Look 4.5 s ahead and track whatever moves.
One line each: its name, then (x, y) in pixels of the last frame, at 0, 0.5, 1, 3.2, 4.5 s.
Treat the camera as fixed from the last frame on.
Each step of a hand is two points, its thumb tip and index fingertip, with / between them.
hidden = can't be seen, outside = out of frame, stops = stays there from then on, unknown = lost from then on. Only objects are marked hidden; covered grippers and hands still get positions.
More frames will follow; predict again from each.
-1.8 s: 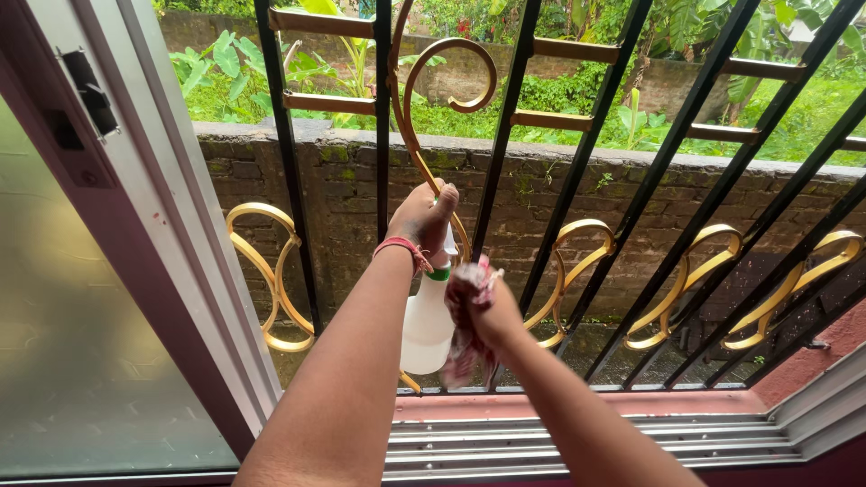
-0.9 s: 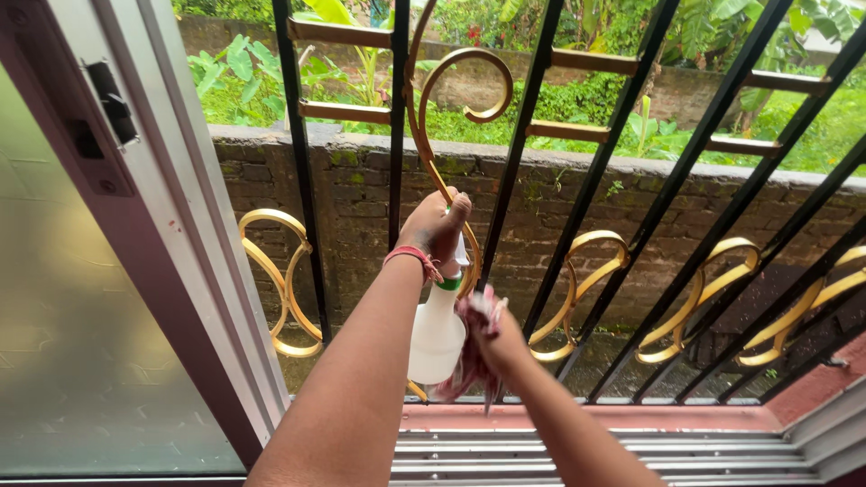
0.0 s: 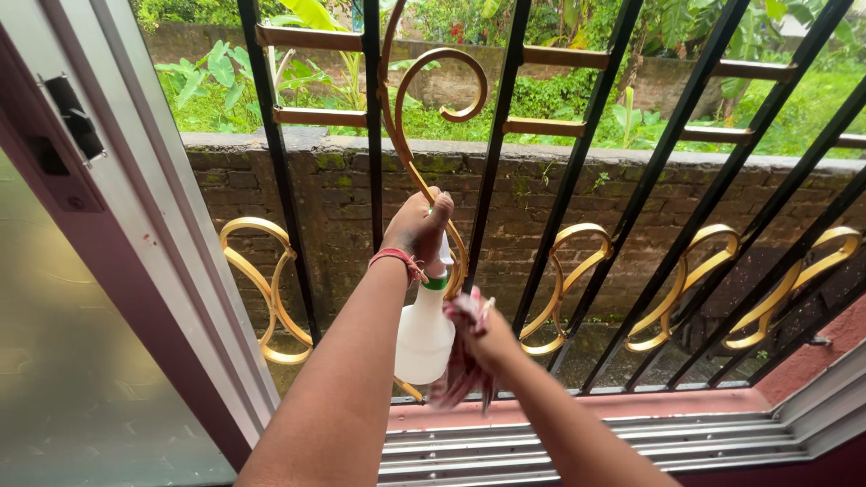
red and white checked cloth: (464, 348) (467, 307) (557, 174) (583, 156) (503, 221)
right hand: (456, 318)/(450, 309) (468, 293)/(474, 272) (560, 180)/(593, 162) (580, 166)/(581, 153) (510, 191)/(507, 172)

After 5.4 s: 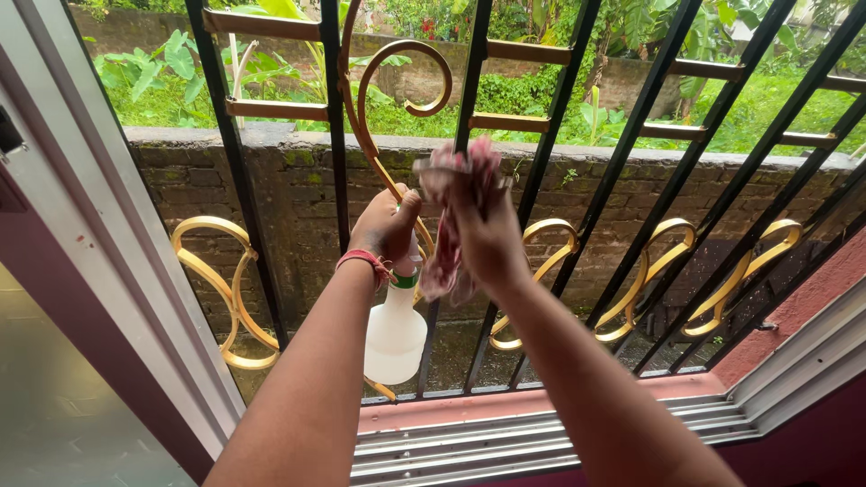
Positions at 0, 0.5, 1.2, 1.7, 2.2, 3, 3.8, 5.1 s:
red and white checked cloth: (453, 210) (454, 316) (489, 305) (501, 243) (486, 260) (478, 335) (522, 281) (528, 283)
right hand: (459, 192)/(455, 177) (444, 270)/(433, 270) (482, 283)/(481, 266) (481, 272)/(517, 264) (471, 274)/(497, 252) (487, 325)/(482, 314) (527, 293)/(555, 266) (528, 285)/(540, 271)

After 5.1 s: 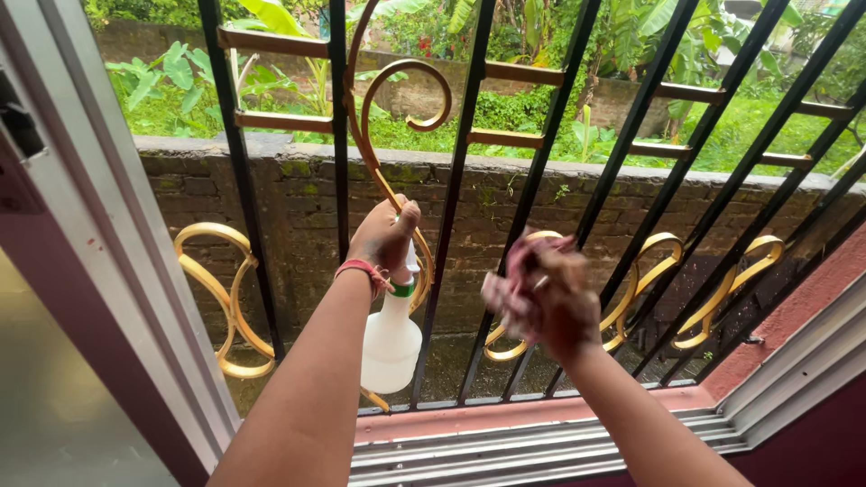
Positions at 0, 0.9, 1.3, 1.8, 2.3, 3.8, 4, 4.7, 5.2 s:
red and white checked cloth: (522, 287) (475, 268) (461, 302) (443, 247) (464, 194) (461, 261) (447, 339) (451, 319) (465, 240)
left hand: (415, 203)/(413, 220) (407, 204)/(406, 219) (414, 201)/(409, 218) (412, 199)/(409, 216) (409, 186)/(414, 207) (409, 183)/(413, 208) (410, 183)/(412, 207) (415, 201)/(407, 200) (413, 199)/(408, 202)
right hand: (522, 289)/(534, 276) (491, 275)/(493, 274) (454, 291)/(452, 278) (436, 253)/(436, 223) (453, 172)/(479, 146) (447, 257)/(452, 235) (428, 343)/(432, 329) (442, 329)/(457, 306) (460, 239)/(458, 235)

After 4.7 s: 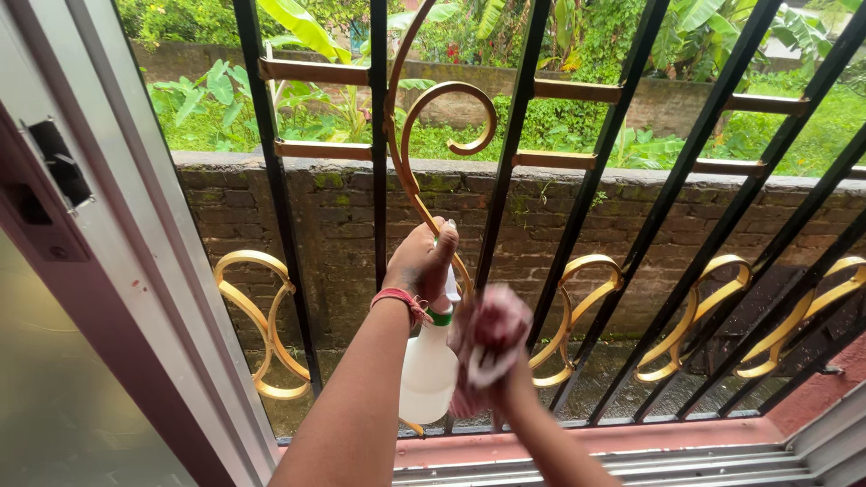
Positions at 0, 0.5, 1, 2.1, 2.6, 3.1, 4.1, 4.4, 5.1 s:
red and white checked cloth: (487, 345) (504, 265) (495, 366) (571, 230) (557, 198) (515, 225) (552, 224) (540, 251) (547, 268)
left hand: (453, 226)/(443, 223) (451, 224)/(445, 226) (446, 226)/(442, 242) (447, 230)/(446, 241) (446, 230)/(439, 229) (446, 235)/(444, 248) (444, 228)/(441, 244) (447, 229)/(442, 239) (448, 224)/(441, 227)
right hand: (478, 355)/(493, 331) (499, 265)/(497, 259) (494, 361)/(497, 346) (565, 233)/(591, 201) (544, 202)/(551, 169) (536, 216)/(556, 180) (558, 210)/(581, 161) (552, 233)/(566, 186) (544, 267)/(556, 217)

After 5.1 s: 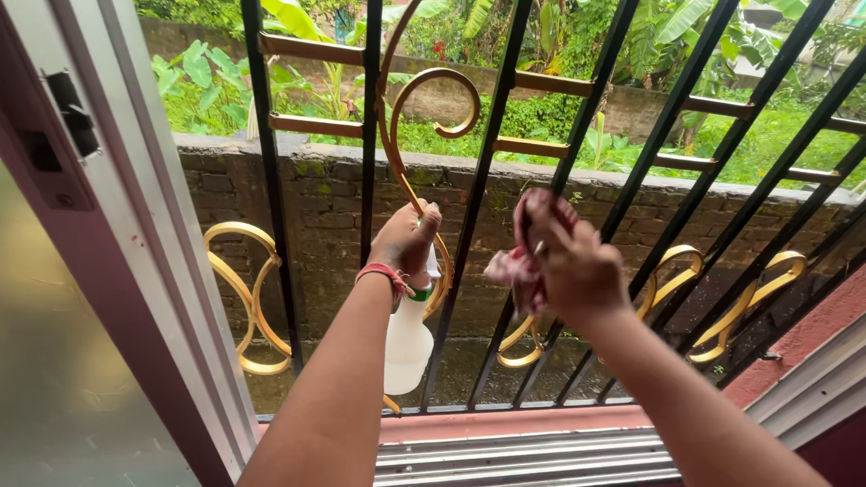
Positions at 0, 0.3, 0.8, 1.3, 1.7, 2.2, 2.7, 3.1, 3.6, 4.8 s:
red and white checked cloth: (528, 253) (488, 391) (515, 294) (473, 353) (471, 272) (494, 232) (480, 295) (493, 220) (505, 360) (565, 273)
white spray bottle with green collar: (409, 342) (406, 349) (414, 340) (422, 345) (420, 351) (427, 339) (423, 346) (422, 345) (426, 344) (412, 343)
left hand: (437, 209)/(430, 213) (435, 213)/(429, 229) (437, 213)/(433, 233) (438, 214)/(431, 237) (438, 210)/(429, 233) (447, 207)/(441, 229) (442, 212)/(435, 234) (441, 211)/(434, 234) (443, 208)/(436, 233) (432, 207)/(422, 230)
right hand: (525, 252)/(539, 205) (499, 394)/(493, 357) (530, 308)/(546, 295) (485, 337)/(474, 328) (466, 283)/(463, 250) (487, 204)/(481, 194) (476, 281)/(474, 254) (500, 188)/(494, 185) (507, 354)/(494, 336) (552, 271)/(563, 252)

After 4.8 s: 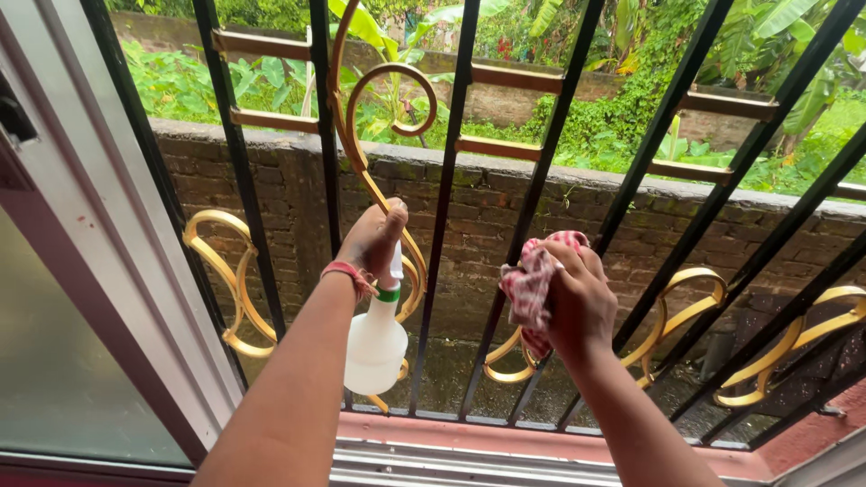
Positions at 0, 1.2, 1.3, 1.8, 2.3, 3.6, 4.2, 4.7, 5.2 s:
red and white checked cloth: (539, 284) (479, 258) (458, 238) (447, 335) (469, 271) (470, 262) (444, 376) (446, 290) (433, 344)
right hand: (525, 281)/(538, 261) (467, 265)/(460, 252) (452, 252)/(443, 240) (438, 308)/(453, 298) (466, 264)/(463, 240) (464, 266)/(461, 249) (432, 378)/(430, 365) (434, 307)/(444, 276) (426, 341)/(445, 302)

